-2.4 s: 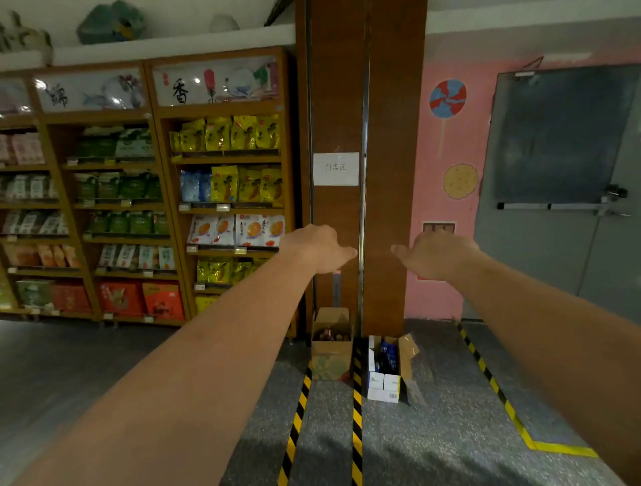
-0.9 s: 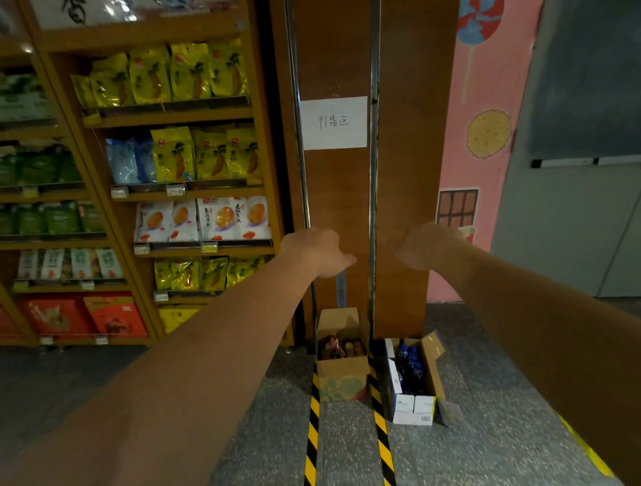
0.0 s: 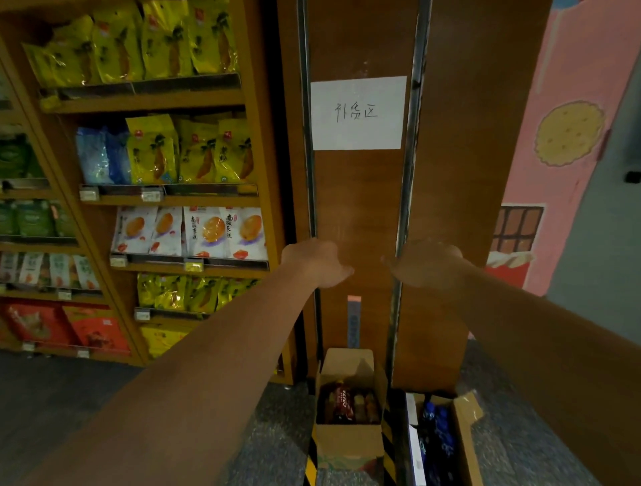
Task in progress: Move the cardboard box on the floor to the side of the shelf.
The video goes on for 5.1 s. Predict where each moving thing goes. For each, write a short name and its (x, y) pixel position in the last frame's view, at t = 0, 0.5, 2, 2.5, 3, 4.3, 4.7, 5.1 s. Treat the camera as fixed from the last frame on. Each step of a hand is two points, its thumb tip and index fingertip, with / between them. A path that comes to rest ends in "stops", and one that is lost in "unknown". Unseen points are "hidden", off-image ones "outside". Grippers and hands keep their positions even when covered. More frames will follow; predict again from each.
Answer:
brown cardboard box of coffee bottles: (350, 411) (350, 411) (350, 411) (350, 411) (351, 411) (336, 430) (287, 443) (209, 441)
left hand: (354, 265)/(330, 267) (324, 237)/(311, 234) (347, 280)/(344, 279) (341, 328)/(332, 329) (329, 389)/(311, 376) (291, 418)/(289, 424) (235, 444)/(233, 450) (145, 469)/(144, 477)
right hand: (383, 251)/(409, 264) (355, 236)/(367, 237) unknown

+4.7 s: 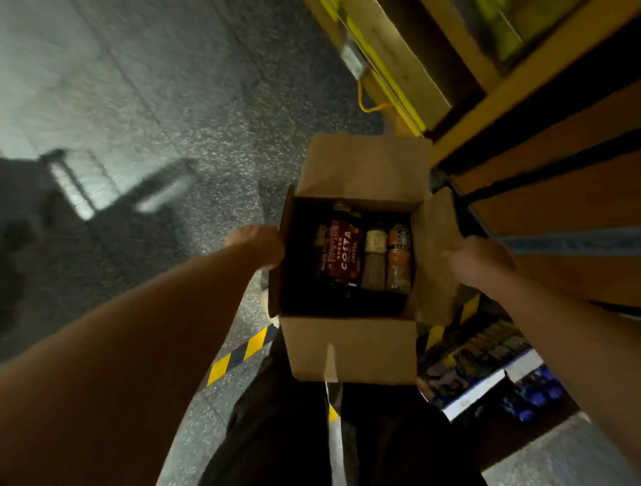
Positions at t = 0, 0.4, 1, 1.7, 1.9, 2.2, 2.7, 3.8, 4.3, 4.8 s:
brown cardboard box of coffee bottles: (355, 259) (200, 178) outside outside outside outside outside outside outside outside
left hand: (273, 245)/(270, 244) (93, 204)/(102, 207) outside outside outside outside outside outside outside outside
right hand: (450, 249)/(461, 257) (305, 107)/(328, 112) outside outside outside outside outside outside outside outside

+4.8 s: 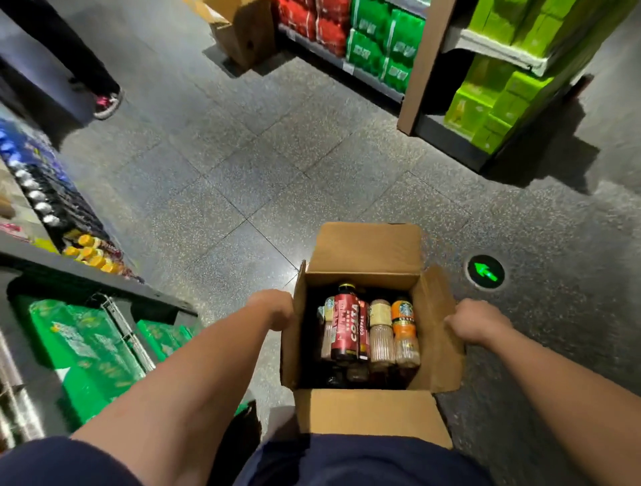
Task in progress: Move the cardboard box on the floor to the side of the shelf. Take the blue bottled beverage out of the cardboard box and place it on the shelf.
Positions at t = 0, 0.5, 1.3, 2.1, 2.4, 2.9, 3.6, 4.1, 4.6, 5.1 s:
brown cardboard box of coffee bottles: (366, 333) (325, 215) (216, 116) (107, 113) (96, 124) (129, 175) stops
left hand: (282, 315)/(281, 314) (256, 225)/(253, 231) (170, 152)/(166, 160) (88, 165)/(92, 174) (103, 168)/(110, 179) (147, 208)/(156, 212) (112, 188)/(116, 193) (13, 143)/(20, 155) outside (35, 27)/(27, 52)
right hand: (447, 314)/(457, 318) (387, 175)/(399, 176) (258, 83)/(263, 81) (124, 71)/(128, 76) (97, 94)/(102, 97) (120, 153)/(123, 148) (93, 158)/(96, 158) (3, 117)/(11, 122) outside outside

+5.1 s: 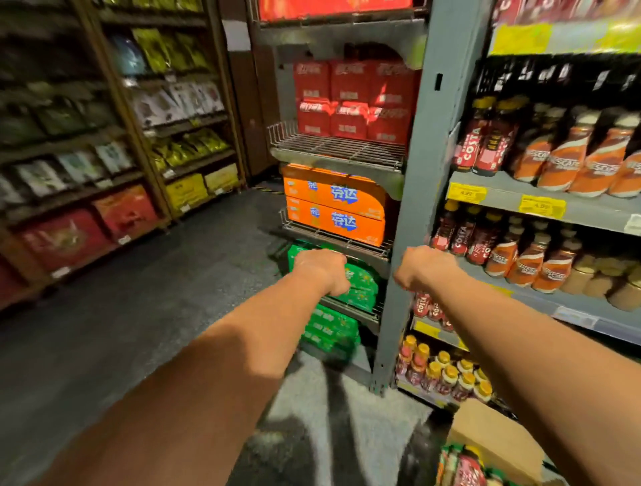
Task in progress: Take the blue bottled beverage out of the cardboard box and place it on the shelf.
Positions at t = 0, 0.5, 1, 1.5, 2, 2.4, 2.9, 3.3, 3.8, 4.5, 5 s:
left hand: (343, 279)/(338, 269) (215, 242)/(214, 241) (182, 190)/(181, 191) (150, 163)/(152, 164) (180, 144)/(181, 146) (201, 125)/(201, 128) (216, 112)/(216, 115) (232, 111)/(231, 113) (252, 104)/(250, 105) (272, 98)/(272, 99) (292, 95)/(292, 97)
right hand: (402, 269)/(407, 261) (263, 236)/(273, 231) (223, 182)/(228, 181) (183, 159)/(191, 160) (205, 142)/(211, 143) (223, 123)/(227, 125) (230, 113)/(233, 114) (245, 111)/(247, 113) (263, 104)/(267, 105) (281, 97)/(284, 98) (301, 94)/(302, 95)

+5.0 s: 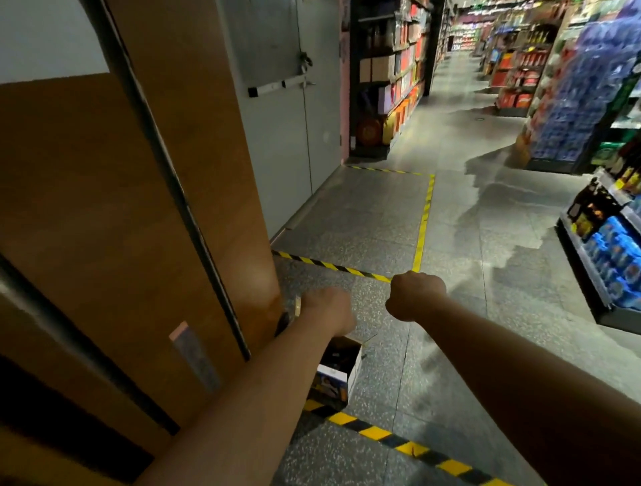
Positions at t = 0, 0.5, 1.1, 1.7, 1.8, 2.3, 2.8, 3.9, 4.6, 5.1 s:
white cardboard box of blue bottles: (333, 366) (333, 366) (333, 366) (333, 366) (333, 366) (333, 366) (318, 357) (322, 362) (331, 360) (334, 373)
left hand: (350, 310)/(342, 304) (327, 254)/(319, 251) (335, 232)/(330, 234) (319, 270)/(318, 275) (316, 279)/(314, 284) (324, 334)/(320, 341) (319, 363)/(308, 375) (306, 372)/(314, 381) (319, 377)/(329, 389) (336, 413)/(347, 428)
right hand: (394, 294)/(396, 292) (362, 248)/(364, 250) (360, 209)/(360, 209) (338, 253)/(337, 254) (335, 259)/(334, 259) (338, 302)/(339, 303) (331, 333)/(336, 326) (326, 334)/(334, 331) (321, 322)/(324, 318) (306, 329)/(305, 329)

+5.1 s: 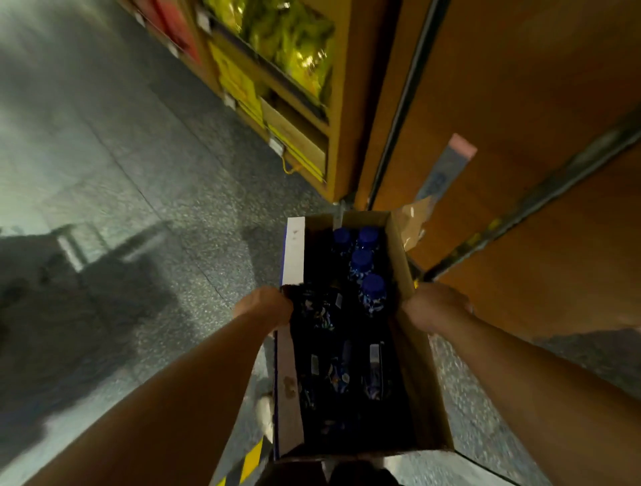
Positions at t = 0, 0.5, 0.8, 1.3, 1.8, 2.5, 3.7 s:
white cardboard box of blue bottles: (353, 336) (226, 220) (168, 167) (91, 103) (9, 57) outside outside
left hand: (287, 297)/(273, 307) (100, 191)/(101, 203) (31, 136)/(30, 146) outside outside outside outside
right hand: (415, 304)/(420, 308) (274, 147)/(283, 167) (195, 77)/(215, 90) outside/(104, 11) outside outside outside

